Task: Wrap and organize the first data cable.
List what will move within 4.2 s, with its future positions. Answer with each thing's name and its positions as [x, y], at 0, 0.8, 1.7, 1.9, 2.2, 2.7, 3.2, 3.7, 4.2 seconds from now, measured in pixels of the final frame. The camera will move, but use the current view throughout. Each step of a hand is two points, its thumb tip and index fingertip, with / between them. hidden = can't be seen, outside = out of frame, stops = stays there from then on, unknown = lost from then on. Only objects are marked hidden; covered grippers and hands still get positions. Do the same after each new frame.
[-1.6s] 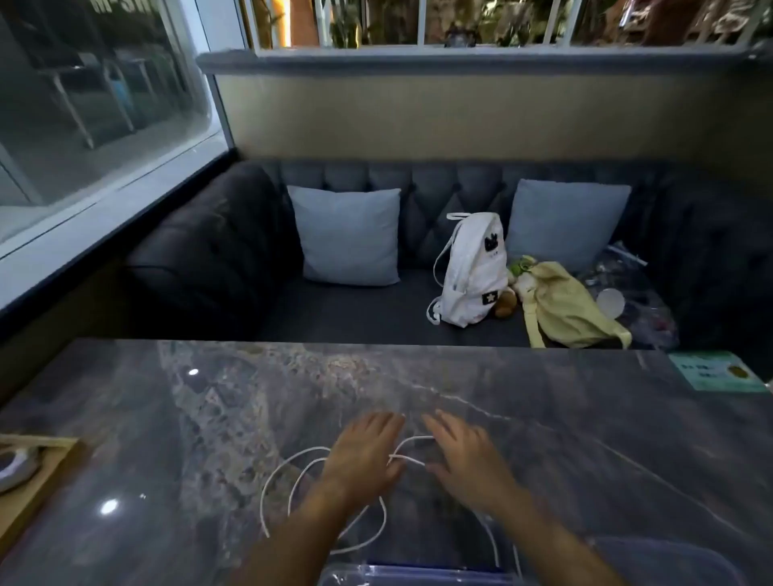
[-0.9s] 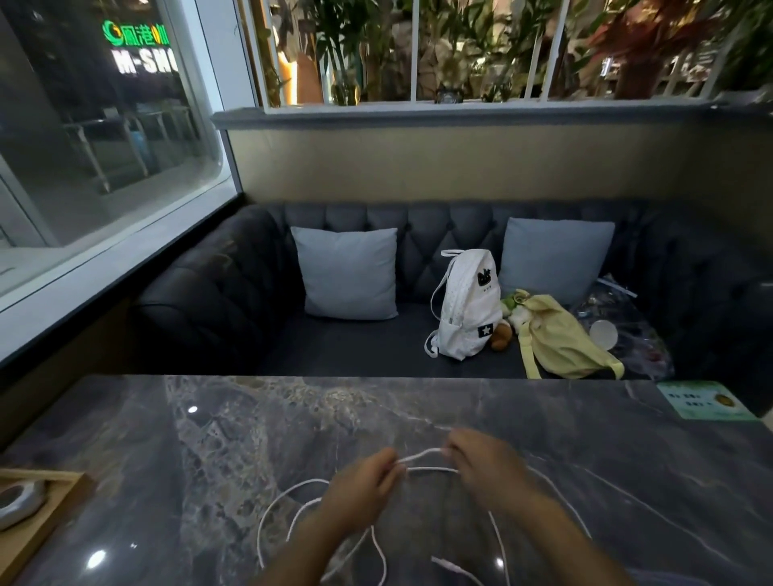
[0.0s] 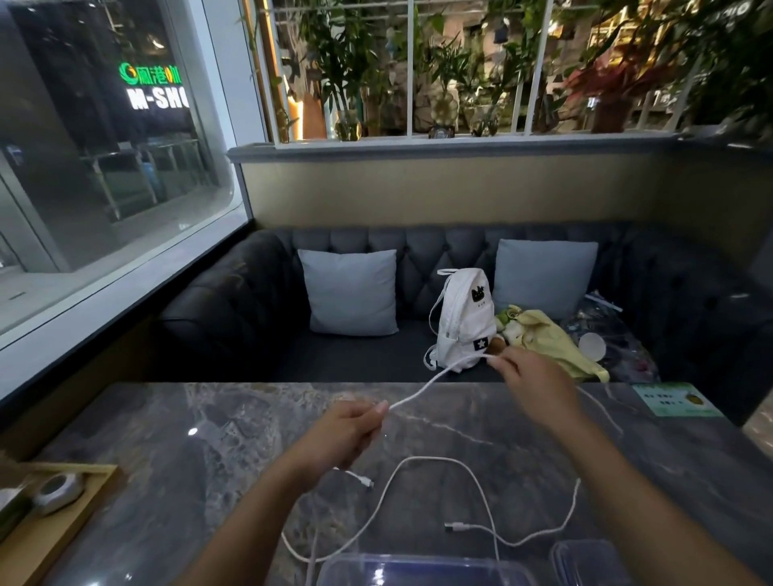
white data cable: [478, 356] [438, 389] [359, 457] [371, 467] [382, 465] [384, 465] [380, 451] [390, 475] [337, 397]
left hand: [387, 399]/[370, 430] [345, 373]/[320, 412] [320, 390]/[342, 415] [355, 413]/[362, 441] [344, 391]/[305, 438] [338, 412]/[326, 440] [331, 401]/[305, 444] [375, 413]/[368, 444] [275, 371]/[259, 395]
right hand: [495, 354]/[498, 362] [438, 395]/[441, 395] [374, 444]/[372, 444] [342, 403]/[344, 403] [351, 407]/[351, 433] [343, 412]/[363, 443] [376, 414]/[377, 445] [385, 418]/[394, 444] [412, 428]/[408, 430]

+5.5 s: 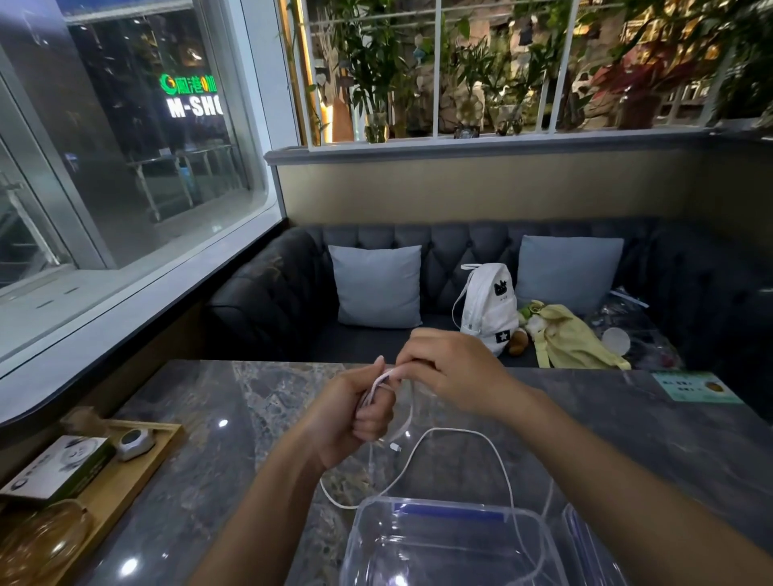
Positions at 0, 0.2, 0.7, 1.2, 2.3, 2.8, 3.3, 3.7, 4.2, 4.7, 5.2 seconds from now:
white data cable: [399, 405] [399, 401] [397, 375] [410, 407] [356, 375] [434, 428] [442, 399] [424, 400] [433, 416] [444, 417] [430, 430]
left hand: [385, 358]/[393, 389] [385, 359]/[374, 389] [367, 338]/[351, 382] [391, 356]/[401, 391] [326, 334]/[338, 353] [411, 369]/[411, 406] [421, 344]/[427, 390] [400, 351]/[397, 393] [404, 381]/[399, 402] [419, 378]/[405, 402] [414, 381]/[402, 409]
right hand: [387, 366]/[394, 370] [411, 349]/[414, 354] [409, 344]/[401, 363] [410, 363]/[415, 387] [437, 418]/[433, 423] [399, 391]/[405, 378] [449, 361]/[458, 389] [452, 401]/[468, 433] [446, 374]/[449, 395] [443, 430]/[433, 408] [475, 403]/[476, 413]

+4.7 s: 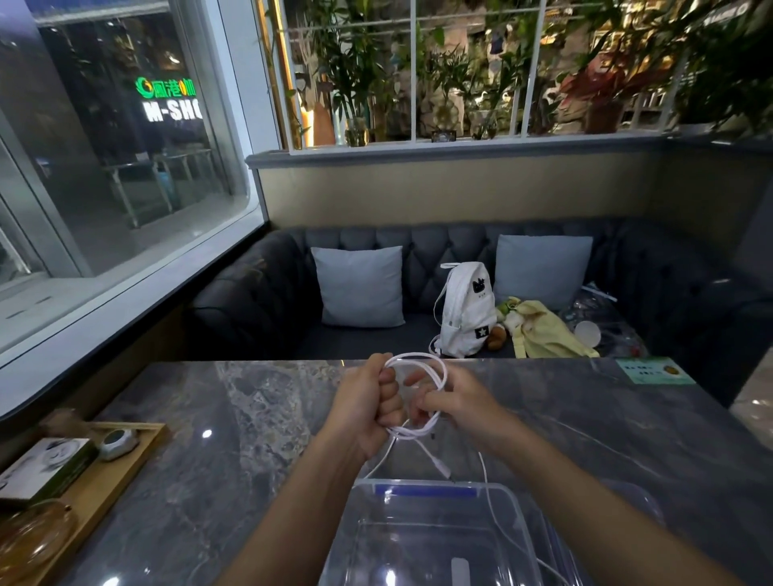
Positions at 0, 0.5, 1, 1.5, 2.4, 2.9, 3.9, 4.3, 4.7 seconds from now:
white data cable: [414, 394] [402, 407] [419, 406] [428, 401] [441, 400] [421, 415] [402, 429] [416, 440] [413, 449]
left hand: [392, 360]/[378, 380] [388, 364]/[375, 387] [404, 371]/[400, 393] [398, 401]/[407, 406] [403, 407]/[401, 384] [401, 440]/[414, 433] [382, 407]/[386, 415] [409, 411]/[414, 404] [405, 428]/[405, 446]
right hand: [414, 405]/[405, 387] [443, 382]/[444, 390] [424, 379]/[423, 389] [435, 368]/[429, 379] [452, 374]/[445, 385] [450, 413]/[441, 412] [398, 413]/[417, 417] [408, 424]/[430, 421] [415, 428]/[407, 411]

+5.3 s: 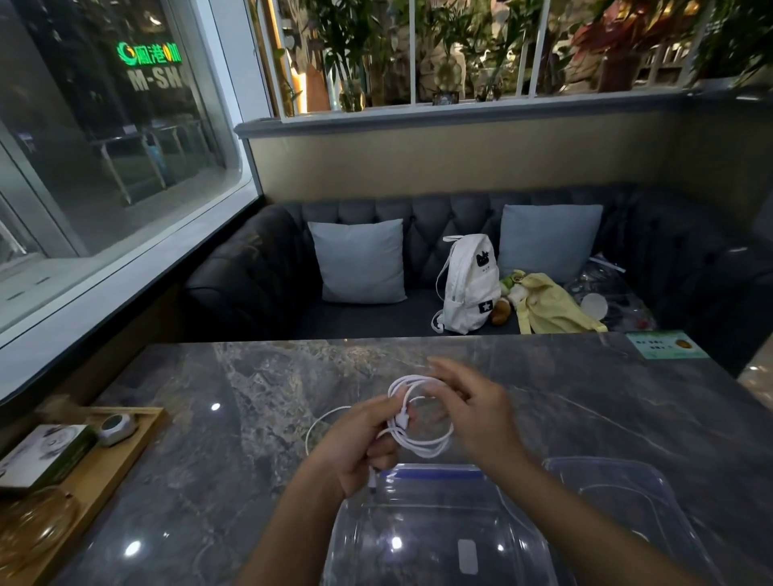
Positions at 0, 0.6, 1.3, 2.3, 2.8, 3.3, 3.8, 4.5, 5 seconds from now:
white data cable: [419, 417] [415, 424] [424, 421] [434, 414] [434, 429] [427, 443] [424, 446] stops
left hand: [407, 397]/[409, 417] [397, 394]/[413, 416] [418, 410]/[382, 404] [417, 416]/[424, 405] [412, 404]/[410, 399] [411, 406]/[416, 416] [428, 415]/[430, 421] [422, 430]/[419, 420] [410, 422]/[414, 426]
right hand: [429, 384]/[422, 367] [422, 386]/[416, 388] [436, 384]/[444, 392] [451, 379]/[449, 393] [443, 391]/[442, 391] [428, 421]/[422, 428] [428, 426]/[424, 427] [418, 432]/[437, 424] [428, 421]/[418, 414]

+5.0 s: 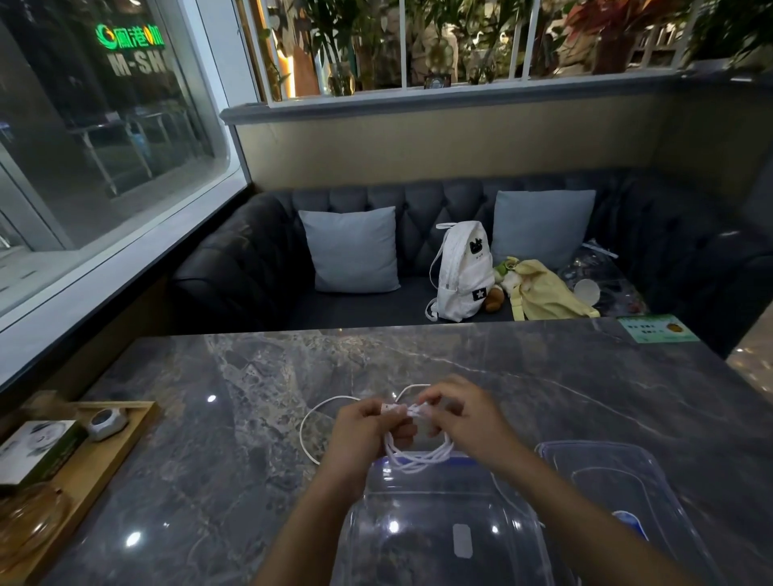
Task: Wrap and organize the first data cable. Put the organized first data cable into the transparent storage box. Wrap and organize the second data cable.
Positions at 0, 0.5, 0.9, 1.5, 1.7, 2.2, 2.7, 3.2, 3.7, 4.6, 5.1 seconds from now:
white data cable: [418, 439] [400, 421] [390, 468] [387, 510] [375, 508] stops
white data cable: [415, 385] [415, 385] [415, 385] [415, 385] [415, 385] [415, 385] [415, 385] [376, 403] [409, 318] [436, 305] [419, 306]
left hand: [403, 411]/[407, 415] [373, 411]/[398, 445] [379, 473]/[370, 472] [388, 518]/[394, 501] [399, 518]/[387, 496] [377, 449]/[373, 442] [355, 450]/[355, 446] [346, 415]/[346, 417] [342, 343]/[346, 359] [319, 317]/[327, 312] [254, 305]/[261, 309]
right hand: [421, 409]/[411, 403] [424, 444]/[420, 439] [404, 473]/[404, 486] [397, 527]/[391, 525] [393, 521]/[389, 514] [393, 456]/[392, 454] [384, 424]/[371, 423] [371, 400]/[373, 402] [410, 315]/[412, 304] [450, 315]/[457, 299] [444, 317]/[451, 323]

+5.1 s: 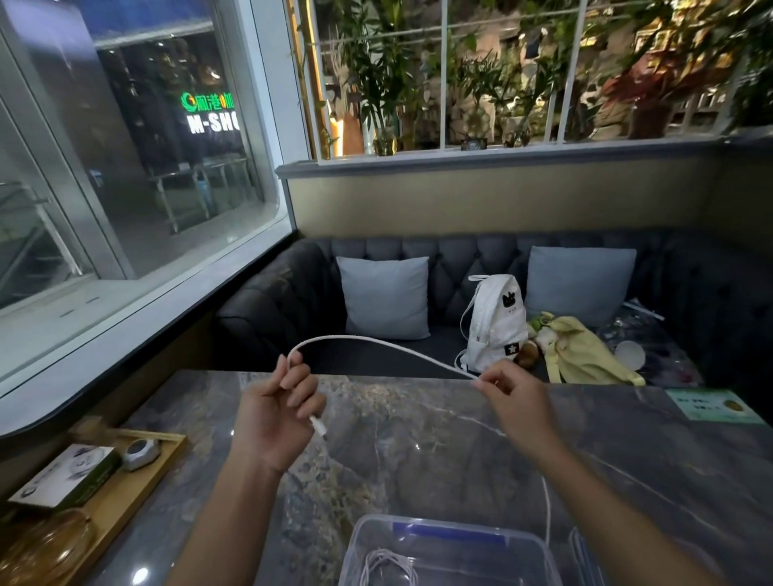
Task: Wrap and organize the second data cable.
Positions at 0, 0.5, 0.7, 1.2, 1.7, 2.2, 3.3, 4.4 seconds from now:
white data cable: [447, 366] [401, 443] [400, 405] [416, 426] [417, 422] [379, 374] [391, 427] [408, 430]
left hand: [290, 356]/[297, 361] [363, 380]/[376, 398] [395, 395]/[403, 420] [406, 391]/[402, 413] [397, 384]/[390, 410] [321, 356]/[307, 376] [377, 370]/[392, 403] [382, 396]/[349, 435]
right hand: [473, 378]/[479, 386] [414, 430]/[408, 430] [398, 389]/[406, 385] [405, 382]/[408, 403] [411, 380]/[411, 390] [449, 401]/[438, 383] [399, 424]/[406, 423] [449, 393]/[440, 389]

